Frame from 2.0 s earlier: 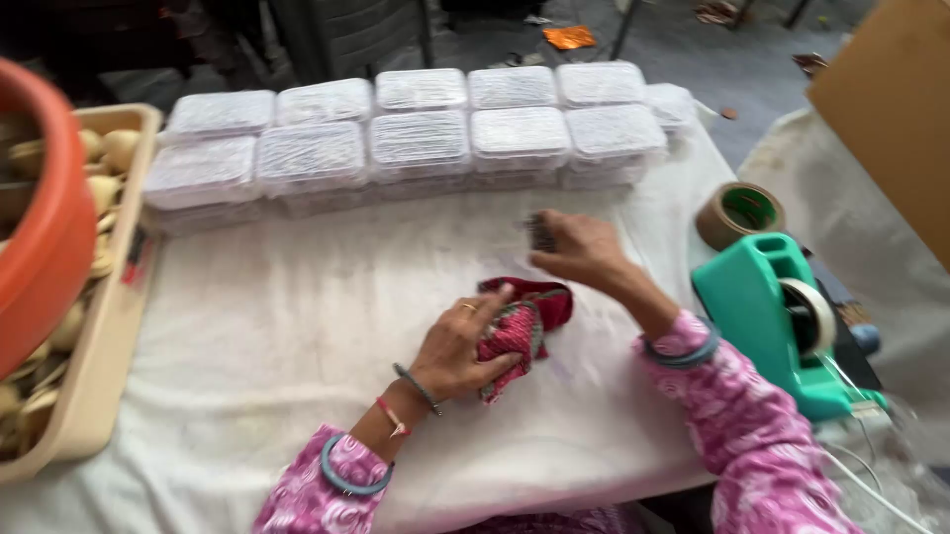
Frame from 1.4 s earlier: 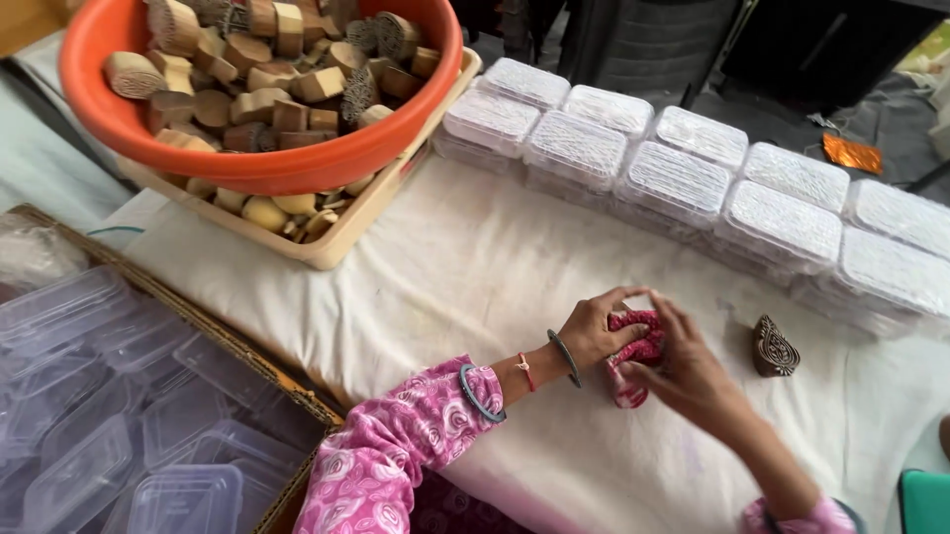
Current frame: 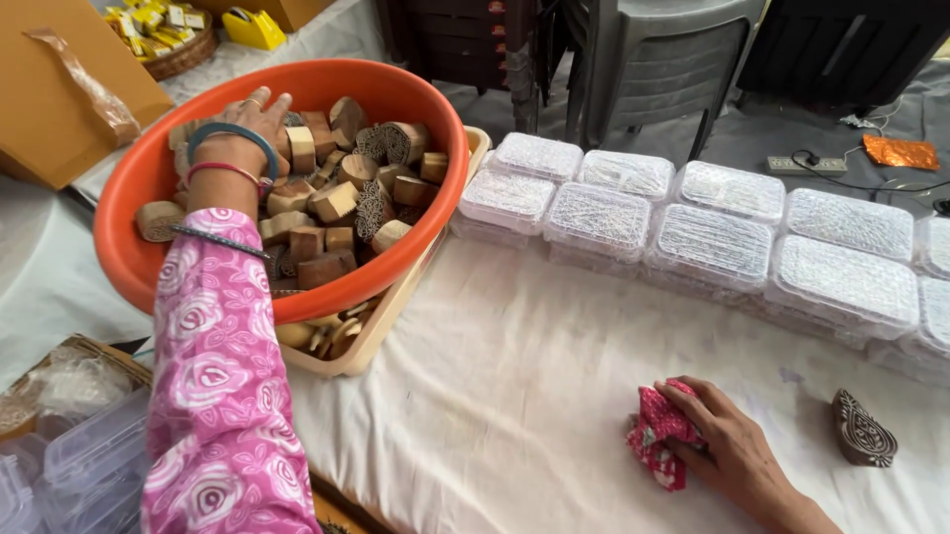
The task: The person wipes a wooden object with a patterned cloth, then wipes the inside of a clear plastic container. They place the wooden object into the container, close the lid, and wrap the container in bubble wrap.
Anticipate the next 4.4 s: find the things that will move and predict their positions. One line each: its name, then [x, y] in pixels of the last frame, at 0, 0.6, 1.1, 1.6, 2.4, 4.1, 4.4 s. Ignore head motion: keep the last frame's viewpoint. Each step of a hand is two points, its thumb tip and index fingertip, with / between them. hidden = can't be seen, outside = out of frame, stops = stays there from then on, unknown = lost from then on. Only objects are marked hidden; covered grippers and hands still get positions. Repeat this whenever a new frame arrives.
red patterned cloth: [665, 430] [667, 430] [776, 410] [797, 427] [761, 423] [738, 439] [724, 469]
round carved wooden printing block: hidden [275, 96] [695, 368] [703, 397] [425, 158] hidden hidden
left hand: [284, 175]/[284, 94] [283, 82]/[259, 87] [708, 367]/[702, 348] [711, 438]/[704, 370] [454, 186]/[414, 130] [307, 179]/[315, 179] [529, 312]/[554, 288]
right hand: [676, 448]/[658, 380] [676, 440]/[666, 383] [776, 415]/[794, 374] [799, 432]/[825, 393] [776, 437]/[783, 388] [740, 469]/[753, 402] [706, 516]/[717, 442]

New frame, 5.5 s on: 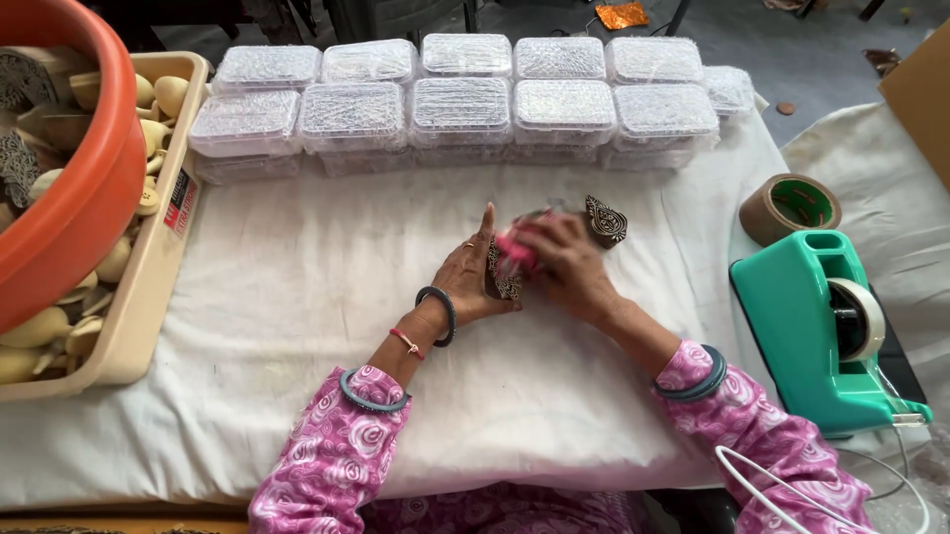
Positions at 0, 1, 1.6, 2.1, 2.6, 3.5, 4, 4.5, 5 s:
red patterned cloth: [522, 243] [507, 262] [504, 252] [503, 262] [527, 303] [508, 288] [525, 266] [561, 245] [548, 269]
leaf-shaped light wooden printing block: [503, 273] [498, 276] [501, 276] [497, 274] [495, 260] [506, 237] [506, 245] [529, 270] [508, 268]
left hand: [519, 311]/[485, 203] [515, 307]/[480, 199] [518, 307]/[484, 199] [516, 306]/[484, 200] [513, 291]/[488, 206] [491, 233]/[514, 240] [495, 234]/[519, 240] [524, 256]/[545, 248] [505, 244]/[527, 238]
right hand: [528, 270]/[520, 226] [520, 284]/[497, 257] [518, 272]/[496, 246] [520, 285]/[495, 255] [537, 307]/[509, 295] [528, 304]/[503, 270] [546, 281]/[531, 243] [575, 252]/[561, 219] [550, 254]/[545, 234]

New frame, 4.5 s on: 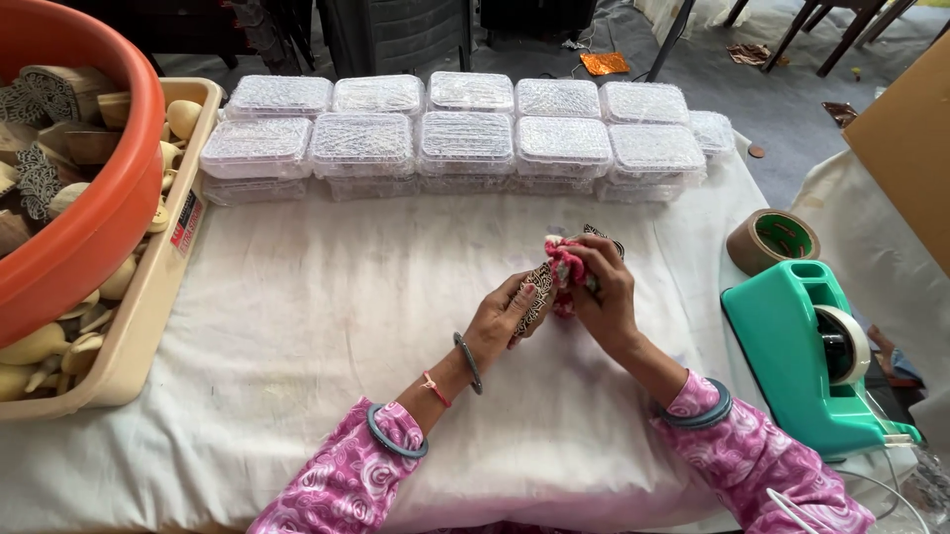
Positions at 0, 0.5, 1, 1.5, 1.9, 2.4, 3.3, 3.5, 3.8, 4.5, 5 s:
red patterned cloth: [564, 274] [550, 297] [541, 277] [558, 287] [539, 280] [543, 280] [526, 289] [518, 297] [531, 288] [547, 279] [519, 306]
leaf-shaped light wooden printing block: [533, 298] [513, 295] [516, 278] [512, 277] [511, 279] [517, 278] [501, 278] [518, 272] [506, 277] [512, 268] [519, 274]
left hand: [529, 284]/[548, 278] [511, 272]/[530, 268] [517, 280]/[505, 239] [502, 271]/[496, 253] [518, 298]/[500, 238] [516, 297]/[512, 251] [516, 293]/[507, 263] [515, 295]/[506, 265] [515, 290]/[508, 264] stops
right hand: [577, 282]/[565, 250] [552, 284]/[548, 264] [534, 299]/[537, 257] [558, 287]/[555, 260] [541, 298]/[536, 266] [553, 289]/[545, 256] [536, 308]/[527, 266] [528, 323]/[510, 283] [545, 297]/[532, 261] [566, 284]/[550, 249] [539, 321]/[515, 288]

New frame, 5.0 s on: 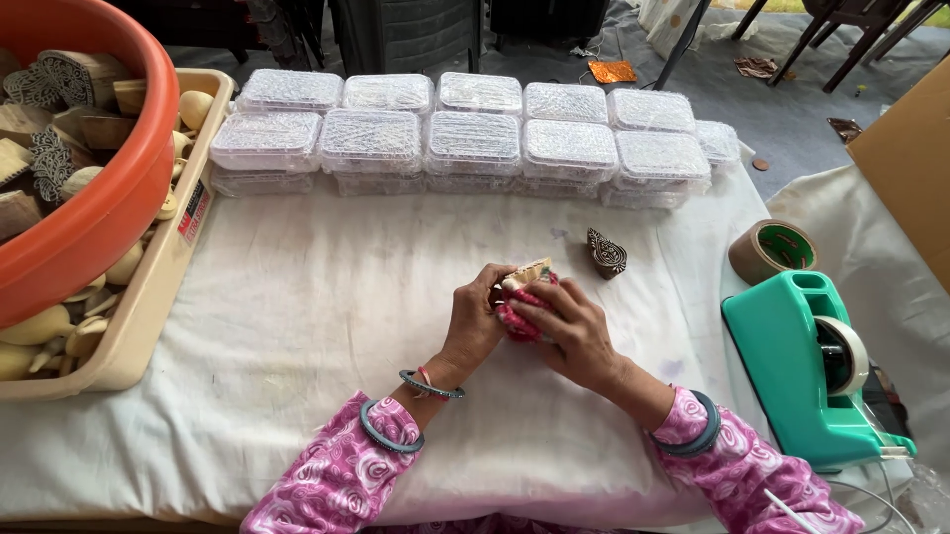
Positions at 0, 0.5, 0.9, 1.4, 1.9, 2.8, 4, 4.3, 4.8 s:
red patterned cloth: [522, 311] [554, 287] [531, 298] [547, 313] [534, 320] [521, 330] [543, 312] [513, 342] [512, 344]
leaf-shaped light wooden printing block: [522, 279] [526, 279] [502, 283] [528, 274] [513, 282] [505, 289] [508, 301] [517, 293] [514, 293]
left hand: [526, 297]/[517, 271] [523, 298]/[516, 267] [523, 294]/[510, 280] [527, 289]/[529, 274] [498, 273]/[519, 295] [486, 268]/[516, 283] [499, 274]/[521, 279] stops
right hand: [542, 327]/[519, 293] [570, 290]/[556, 254] [532, 321]/[525, 276] [544, 290]/[542, 271] [545, 311]/[535, 274] [526, 338]/[517, 304] [550, 316]/[538, 282] [523, 368]/[508, 332] [528, 358]/[509, 327]

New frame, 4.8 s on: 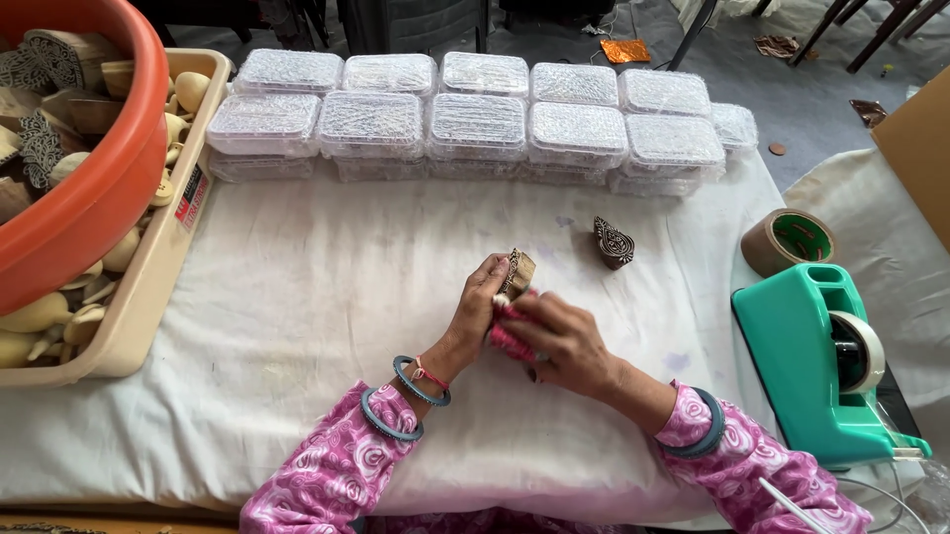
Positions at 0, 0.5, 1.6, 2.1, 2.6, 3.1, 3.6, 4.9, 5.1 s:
red patterned cloth: [512, 329] [540, 304] [518, 324] [513, 340] [514, 339] [532, 312] [543, 308] [526, 323] [509, 347]
leaf-shaped light wooden printing block: [517, 277] [512, 292] [520, 281] [520, 289] [522, 285] [509, 297] [514, 303] [523, 282] [513, 287]
left hand: [504, 260]/[522, 267] [511, 268]/[532, 273] [507, 270]/[526, 275] [511, 272]/[527, 280] [507, 270]/[525, 279] [509, 272]/[528, 279] [514, 274]/[533, 285] [509, 272]/[528, 283] [504, 268]/[522, 269]
right hand: [529, 344]/[510, 313] [546, 304]/[533, 274] [532, 347]/[512, 314] [536, 360]/[511, 326] [531, 351]/[516, 315] [543, 317]/[532, 284] [544, 308]/[538, 279] [540, 335]/[523, 301] [530, 366]/[504, 331]

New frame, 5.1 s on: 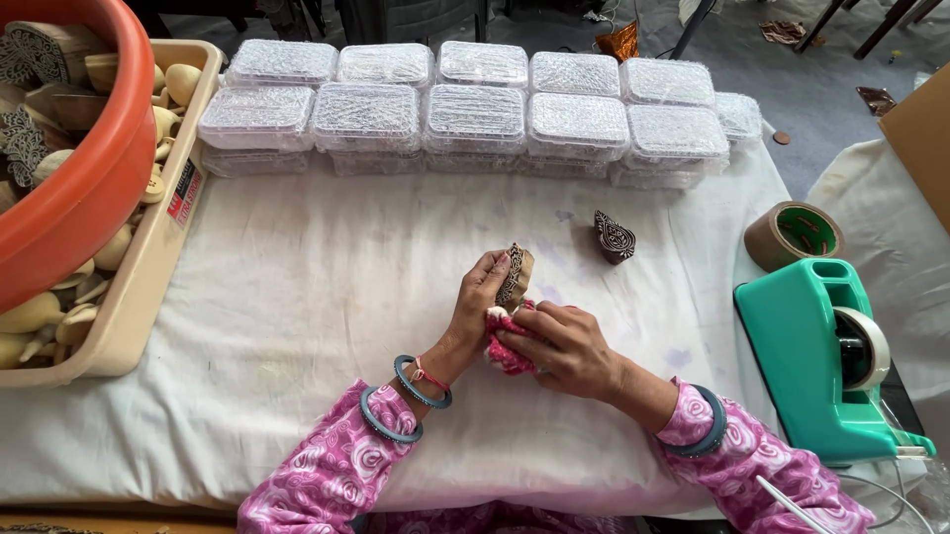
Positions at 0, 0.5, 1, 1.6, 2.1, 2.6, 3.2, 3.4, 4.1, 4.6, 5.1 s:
red patterned cloth: [509, 340] [566, 289] [556, 296] [565, 278] [516, 318] [522, 321] [525, 310] [515, 322] [541, 307] [568, 283] [539, 305]
leaf-shaped light wooden printing block: [514, 279] [529, 272] [524, 280] [528, 270] [526, 269] [509, 274] [512, 273] [500, 271] [512, 277] [512, 288] [478, 261]
left hand: [505, 259]/[523, 260] [547, 305]/[528, 232] [542, 316]/[530, 237] [542, 298]/[528, 237] [508, 262]/[517, 241] [496, 257]/[512, 245] [500, 259]/[519, 253] [488, 254]/[505, 247] [505, 261]/[514, 255] [507, 260]/[527, 261] [463, 234]/[481, 231]
right hand: [530, 358]/[505, 323] [567, 277]/[561, 244] [556, 299]/[541, 270] [569, 275]/[561, 242] [541, 339]/[511, 308] [544, 352]/[513, 326] [536, 327]/[522, 300] [528, 344]/[508, 320] [536, 314]/[532, 289] [566, 271]/[562, 250] [547, 313]/[527, 278]

